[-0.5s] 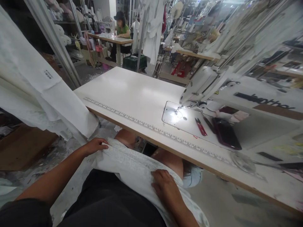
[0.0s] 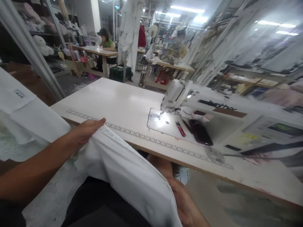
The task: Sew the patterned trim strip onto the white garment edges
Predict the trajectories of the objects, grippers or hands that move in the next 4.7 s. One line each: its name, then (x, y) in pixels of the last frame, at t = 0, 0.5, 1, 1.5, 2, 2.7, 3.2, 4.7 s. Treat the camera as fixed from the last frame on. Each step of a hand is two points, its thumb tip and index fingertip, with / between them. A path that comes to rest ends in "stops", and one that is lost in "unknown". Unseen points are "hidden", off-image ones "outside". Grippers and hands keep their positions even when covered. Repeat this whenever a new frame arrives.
white garment with patterned trim: (125, 173) (128, 167) (138, 165) (134, 161) (139, 147) (145, 144) (148, 140) (148, 139)
left hand: (109, 118)/(104, 130) (141, 138)/(141, 142) (151, 144)/(151, 146) (143, 135)/(144, 137) (154, 120)/(152, 123) (156, 127)/(158, 128) (159, 121)/(160, 123) (159, 121)/(160, 123)
right hand: (161, 175)/(160, 180) (158, 196)/(156, 194) (148, 153)/(153, 147) (149, 147)/(152, 140) (157, 133)/(156, 129) (153, 139)/(156, 129) (157, 132)/(159, 125) (159, 130)/(160, 123)

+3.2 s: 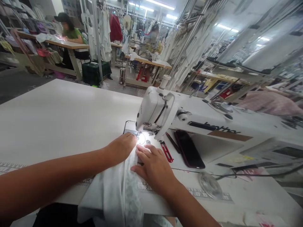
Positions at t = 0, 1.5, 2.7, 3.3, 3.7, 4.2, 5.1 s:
white garment with patterned trim: (116, 189) (116, 188) (117, 185) (114, 223) (84, 205) (87, 214) outside
left hand: (133, 146)/(136, 147) (133, 146)/(136, 148) (131, 136)/(135, 134) (112, 187)/(119, 162) outside outside outside
right hand: (131, 168)/(134, 153) (133, 165)/(134, 150) (136, 158)/(136, 146) outside outside outside outside

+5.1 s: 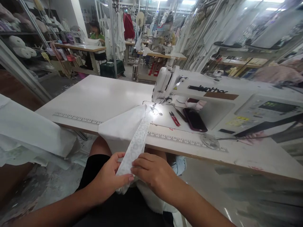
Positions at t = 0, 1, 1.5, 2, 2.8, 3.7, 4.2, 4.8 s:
white garment with patterned trim: (129, 139) (132, 143) (136, 145) (134, 143) (133, 119) (133, 115) (135, 123) (135, 119)
left hand: (135, 176)/(130, 157) (143, 121)/(144, 113) (154, 118)/(153, 118) (152, 119)/(149, 120) (155, 138)/(157, 124) (152, 132)/(157, 130) (152, 118)/(155, 118) (150, 108)/(149, 109)
right hand: (133, 174)/(130, 175) (147, 182)/(142, 182) unknown

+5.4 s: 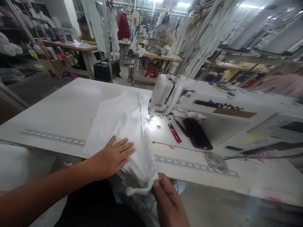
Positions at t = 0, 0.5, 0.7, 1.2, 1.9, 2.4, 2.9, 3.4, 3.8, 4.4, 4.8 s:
white garment with patterned trim: (123, 132) (123, 136) (125, 134) (126, 142) (129, 146) (125, 146) (123, 144) (121, 146) (123, 142) (123, 141) (122, 138)
left hand: (126, 158)/(137, 150) (153, 150)/(145, 155) (155, 147)/(146, 150) (150, 185)/(148, 185) (142, 218)/(146, 222) (135, 185)/(134, 175) (126, 190)/(124, 188) (130, 192)/(131, 197) (133, 194)/(136, 195) (139, 189)/(135, 186) (152, 170)/(152, 171)
right hand: (153, 179)/(145, 177) (144, 191)/(137, 189) (147, 190)/(141, 190) (158, 195)/(151, 190) (154, 178)/(146, 166) (155, 178)/(137, 174) (143, 190)/(133, 186) (135, 189)/(129, 183) (140, 188)/(133, 186) (140, 187)/(131, 185) (144, 191)/(139, 188)

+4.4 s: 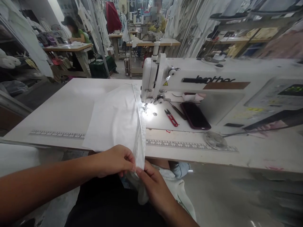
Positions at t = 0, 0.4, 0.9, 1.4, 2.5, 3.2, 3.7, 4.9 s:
white garment with patterned trim: (118, 129) (116, 126) (118, 124) (118, 126) (118, 116) (114, 119) (116, 121) (122, 129)
left hand: (136, 170)/(133, 168) (146, 151)/(147, 153) (161, 147)/(161, 149) (163, 167)/(162, 170) (135, 135)/(137, 119) (142, 121)/(143, 119) (141, 124)/(143, 121) (145, 116)/(141, 112)
right hand: (136, 167)/(129, 166) (140, 169)/(136, 168) (166, 147)/(167, 144) (161, 175)/(170, 168) (159, 179)/(148, 172) (142, 173)/(135, 169) (158, 177)/(150, 173) (152, 148)/(145, 146)

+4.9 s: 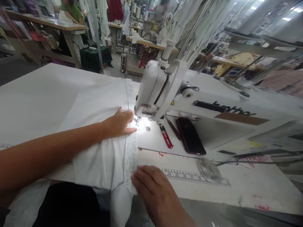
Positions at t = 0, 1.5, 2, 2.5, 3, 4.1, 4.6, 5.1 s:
white garment with patterned trim: (102, 148) (106, 146) (107, 132) (110, 133) (108, 134) (100, 130) (102, 127) (101, 125)
left hand: (135, 130)/(131, 125) (133, 138)/(133, 141) (135, 121)/(133, 126) (137, 119)/(131, 125) (135, 121)/(132, 125) (134, 139)/(139, 131) (133, 134)/(138, 130) (124, 134)/(123, 141)
right hand: (139, 188)/(130, 180) (142, 141)/(133, 139) (146, 139)/(136, 130) (145, 140)/(136, 130) (145, 138)/(135, 128) (151, 141)/(146, 138) (151, 136)/(147, 136) (144, 136)/(137, 132)

